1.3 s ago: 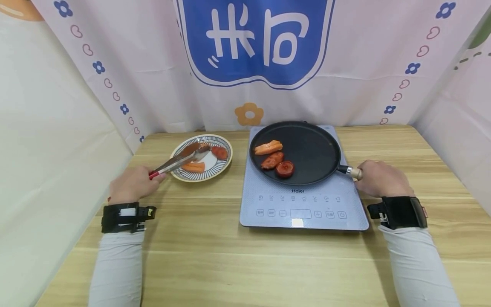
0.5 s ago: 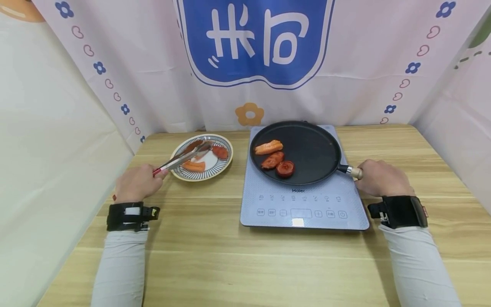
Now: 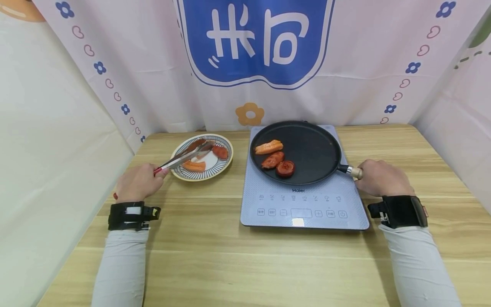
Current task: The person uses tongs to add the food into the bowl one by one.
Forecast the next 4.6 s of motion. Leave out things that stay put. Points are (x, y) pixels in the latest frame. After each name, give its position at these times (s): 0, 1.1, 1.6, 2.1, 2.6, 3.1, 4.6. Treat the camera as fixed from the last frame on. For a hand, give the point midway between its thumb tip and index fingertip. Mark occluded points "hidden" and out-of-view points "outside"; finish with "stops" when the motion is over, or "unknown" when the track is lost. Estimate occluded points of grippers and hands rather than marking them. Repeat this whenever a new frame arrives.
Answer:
metal tongs with red handle: (180, 159) (180, 157) (180, 154) (181, 153) (183, 152) (186, 150) (206, 138)
orange pork belly strip: (200, 155) (204, 153) (207, 143) (209, 140) (211, 138) (214, 136) (236, 126)
left hand: (155, 176) (154, 174) (154, 172) (153, 171) (156, 171) (158, 170) (176, 156)

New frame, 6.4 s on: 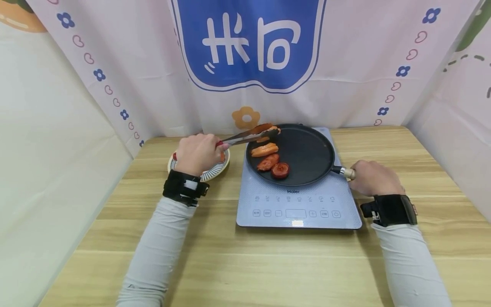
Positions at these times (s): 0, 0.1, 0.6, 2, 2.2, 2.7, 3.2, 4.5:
metal tongs with red handle: (242, 137) (243, 137) (246, 139) (248, 141) (247, 140) (239, 136) (225, 138) (193, 155)
left hand: (216, 150) (216, 150) (219, 151) (224, 153) (225, 153) (217, 148) (199, 154) (165, 171)

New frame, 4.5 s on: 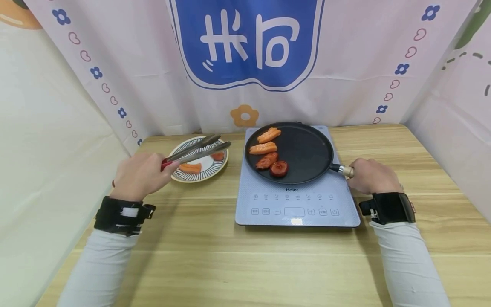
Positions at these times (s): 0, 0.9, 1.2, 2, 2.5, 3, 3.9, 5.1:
metal tongs with red handle: (191, 153) (187, 163) (183, 166) (184, 163) (187, 163) (187, 162) (189, 162) (191, 157)
reddish-brown chicken wing: (218, 156) (218, 156) (218, 156) (205, 150) (208, 149) (208, 147) (212, 142) (215, 133)
left hand: (163, 170) (161, 178) (156, 179) (161, 179) (163, 178) (163, 180) (167, 182) (168, 178)

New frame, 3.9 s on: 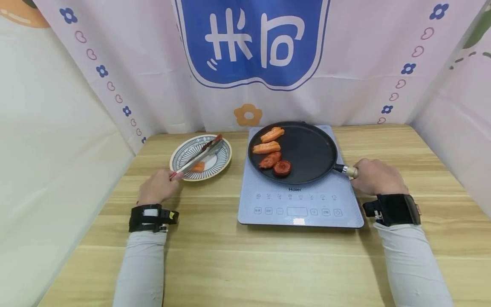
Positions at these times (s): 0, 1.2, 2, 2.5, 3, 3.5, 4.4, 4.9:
metal tongs with red handle: (193, 160) (194, 155) (198, 152) (205, 150) (213, 151) (221, 149) (240, 149) (251, 150)
reddish-brown chicken wing: (216, 141) (219, 132) (225, 128) (233, 127) (242, 129) (252, 127) (272, 129) (287, 129)
left hand: (171, 181) (172, 177) (176, 173) (182, 173) (189, 173) (193, 172) (208, 171) (220, 169)

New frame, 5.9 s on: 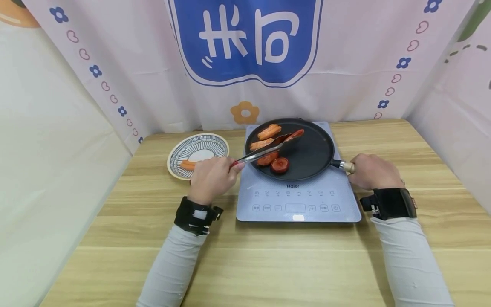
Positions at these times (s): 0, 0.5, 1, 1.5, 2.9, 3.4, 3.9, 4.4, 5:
metal tongs with red handle: (259, 153) (259, 155) (261, 158) (260, 159) (256, 155) (248, 153) (240, 152) (229, 152) (217, 153)
reddish-brown chicken wing: (295, 135) (294, 139) (296, 142) (297, 145) (297, 150) stops
left hand: (230, 170) (232, 172) (235, 173) (236, 175) (227, 175) (218, 173) (210, 172) (200, 173) (189, 175)

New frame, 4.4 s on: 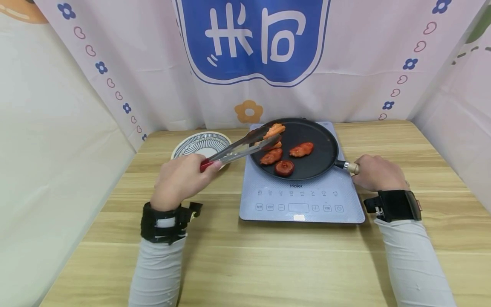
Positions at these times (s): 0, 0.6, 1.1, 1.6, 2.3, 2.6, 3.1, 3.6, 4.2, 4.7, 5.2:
metal tongs with red handle: (233, 151) (221, 152) (210, 154) (204, 155) (195, 156) (192, 158) (188, 158) (179, 153) (156, 159) (155, 164) (167, 159)
left hand: (205, 171) (193, 173) (185, 174) (179, 174) (172, 176) (169, 177) (163, 177) (150, 171) (128, 171) (129, 171) (145, 174)

